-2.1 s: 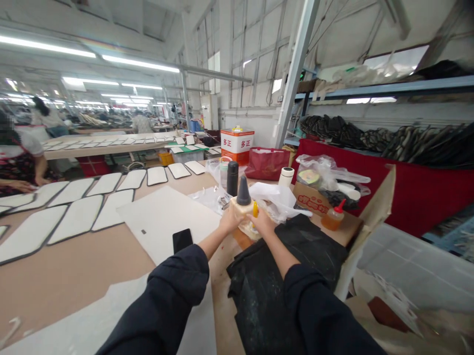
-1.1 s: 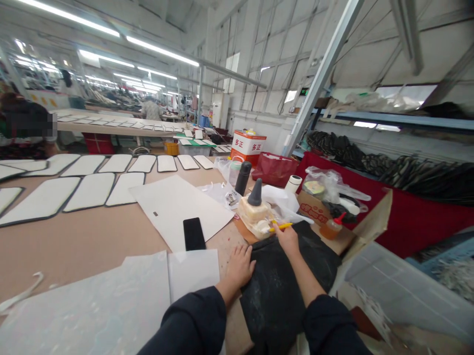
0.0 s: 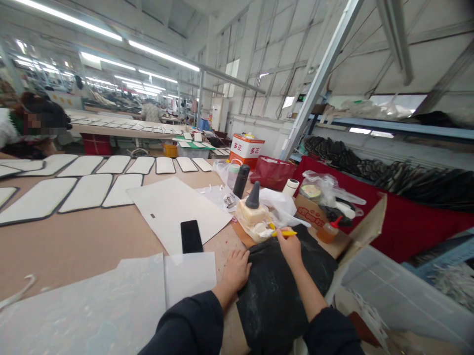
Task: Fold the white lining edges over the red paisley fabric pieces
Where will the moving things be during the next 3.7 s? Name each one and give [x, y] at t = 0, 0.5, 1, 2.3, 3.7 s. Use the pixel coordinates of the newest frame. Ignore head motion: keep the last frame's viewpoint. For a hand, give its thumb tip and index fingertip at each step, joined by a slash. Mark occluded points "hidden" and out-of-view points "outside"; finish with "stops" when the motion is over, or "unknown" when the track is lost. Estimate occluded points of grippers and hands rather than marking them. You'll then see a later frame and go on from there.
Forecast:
yellow-handled glue brush: [281, 234] [273, 257] [272, 256] hidden [294, 265]
right hand: [278, 231]/[278, 232] [275, 263]/[267, 253] [275, 263]/[265, 253] unknown

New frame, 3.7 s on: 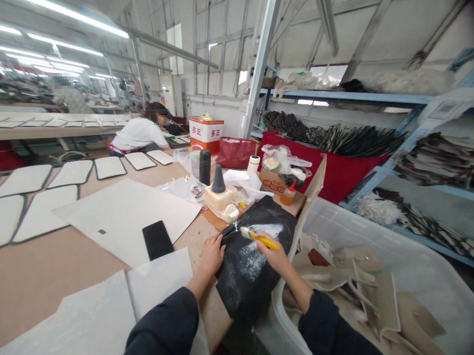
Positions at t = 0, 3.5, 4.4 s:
yellow-handled glue brush: [260, 239] [293, 200] [283, 200]
right hand: [260, 243]/[256, 240] [288, 204]/[287, 205] [280, 202]/[278, 205]

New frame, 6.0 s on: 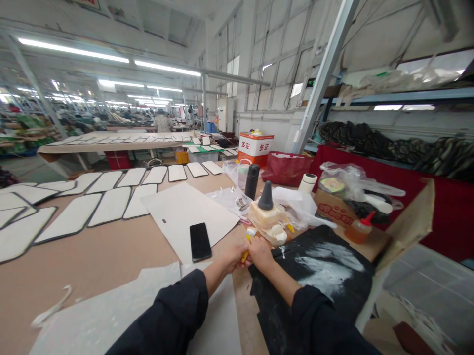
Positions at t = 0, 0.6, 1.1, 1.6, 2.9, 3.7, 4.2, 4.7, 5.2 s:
yellow-handled glue brush: [247, 250] [240, 220] stops
orange-brown leather piece: [257, 235] [257, 235] [257, 235] [256, 226] [261, 246] [262, 239] [275, 241] [274, 239] [271, 228]
left hand: [250, 244]/[253, 256] [244, 230]/[244, 231] [244, 223]/[239, 220] [272, 213]/[259, 192] [268, 216]/[260, 194] [261, 226]/[256, 219] unknown
right hand: [248, 246]/[247, 243] [254, 270]/[249, 267] [257, 246]/[257, 246] [253, 239]/[253, 238] [282, 258]/[279, 261] [281, 256]/[280, 256] [283, 254]/[281, 252] [277, 245]/[274, 243] [271, 226]/[273, 229]

